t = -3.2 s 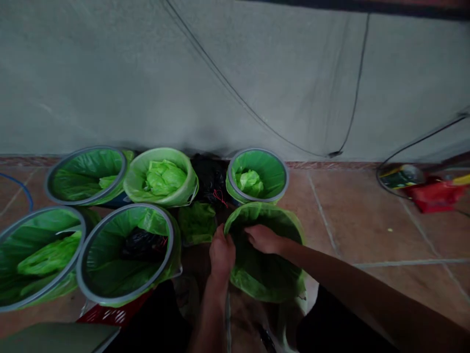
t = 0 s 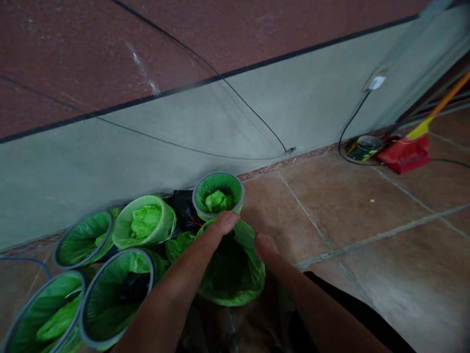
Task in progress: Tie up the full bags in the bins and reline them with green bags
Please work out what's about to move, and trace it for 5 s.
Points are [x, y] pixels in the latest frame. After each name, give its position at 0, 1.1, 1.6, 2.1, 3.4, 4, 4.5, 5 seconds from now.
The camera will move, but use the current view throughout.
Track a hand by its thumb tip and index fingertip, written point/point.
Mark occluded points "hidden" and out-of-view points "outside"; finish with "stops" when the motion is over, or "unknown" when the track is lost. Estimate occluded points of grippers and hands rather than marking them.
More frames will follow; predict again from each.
left hand: [236, 223]/[240, 226] [248, 296]/[253, 296] [243, 303]/[244, 286] [265, 295]/[264, 271] unknown

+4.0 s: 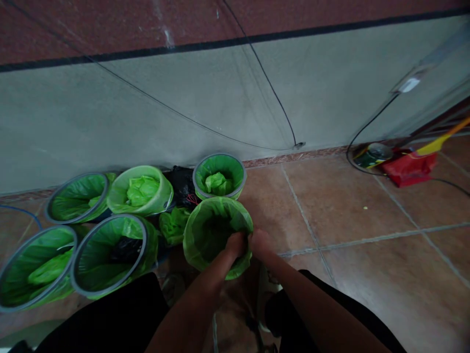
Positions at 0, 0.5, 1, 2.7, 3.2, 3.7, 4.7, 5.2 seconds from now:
left hand: [247, 239]/[248, 240] [250, 225]/[251, 234] [248, 235]/[251, 239] unknown

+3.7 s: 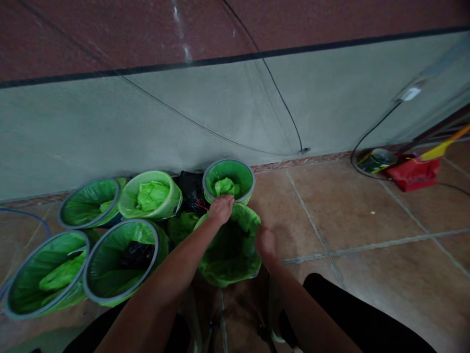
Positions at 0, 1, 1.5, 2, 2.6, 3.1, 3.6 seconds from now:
left hand: [233, 200]/[234, 201] [237, 201]/[236, 205] [233, 206]/[234, 207] [202, 213]/[199, 202] [220, 217]/[224, 212] [218, 217]/[219, 215] [205, 215]/[205, 209]
right hand: [259, 227]/[257, 226] [245, 204]/[243, 210] [246, 213]/[244, 215] [266, 236]/[261, 240] [236, 211]/[232, 209] [237, 213]/[239, 215] unknown

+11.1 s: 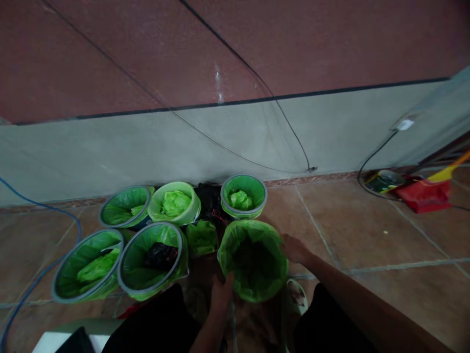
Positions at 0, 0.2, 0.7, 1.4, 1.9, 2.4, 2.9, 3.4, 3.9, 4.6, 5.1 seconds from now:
green plastic bin liner: [253, 260] [253, 258] [255, 256] [254, 255] [252, 250] [249, 251] [248, 248] [249, 249] [253, 251] [251, 250] [248, 250]
left hand: [229, 275]/[221, 273] [226, 281]/[224, 277] [241, 303]/[244, 304] [242, 298]/[243, 300] [231, 278]/[232, 282] [234, 294]/[240, 285] [243, 294]/[244, 293] [236, 289]/[238, 293] [223, 273]/[232, 262] [250, 295]/[251, 296] [225, 276]/[229, 279]
right hand: [280, 247]/[280, 248] [278, 257]/[275, 259] [266, 300]/[262, 303] [271, 302]/[271, 304] [256, 296]/[253, 295] [268, 287]/[263, 286] [263, 292]/[260, 294] [266, 290]/[266, 294] [259, 296]/[250, 279] [273, 285]/[273, 289] [260, 297]/[252, 286]

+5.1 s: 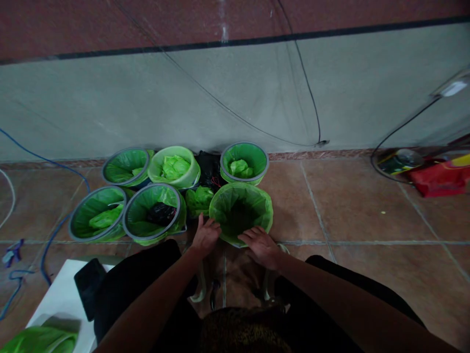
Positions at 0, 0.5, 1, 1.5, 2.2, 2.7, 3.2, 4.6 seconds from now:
left hand: [217, 232]/[220, 235] [243, 248]/[240, 250] [239, 248]/[239, 248] [220, 237]/[221, 241] [239, 245]/[239, 247] [234, 243]/[233, 246] [243, 244]/[247, 241] [244, 249]/[245, 247]
right hand: [246, 250]/[240, 242] [253, 244]/[254, 249] [254, 242]/[255, 246] [247, 252]/[240, 244] [254, 239]/[255, 243] [253, 244]/[253, 246] [268, 229]/[265, 233] [269, 238]/[264, 241]

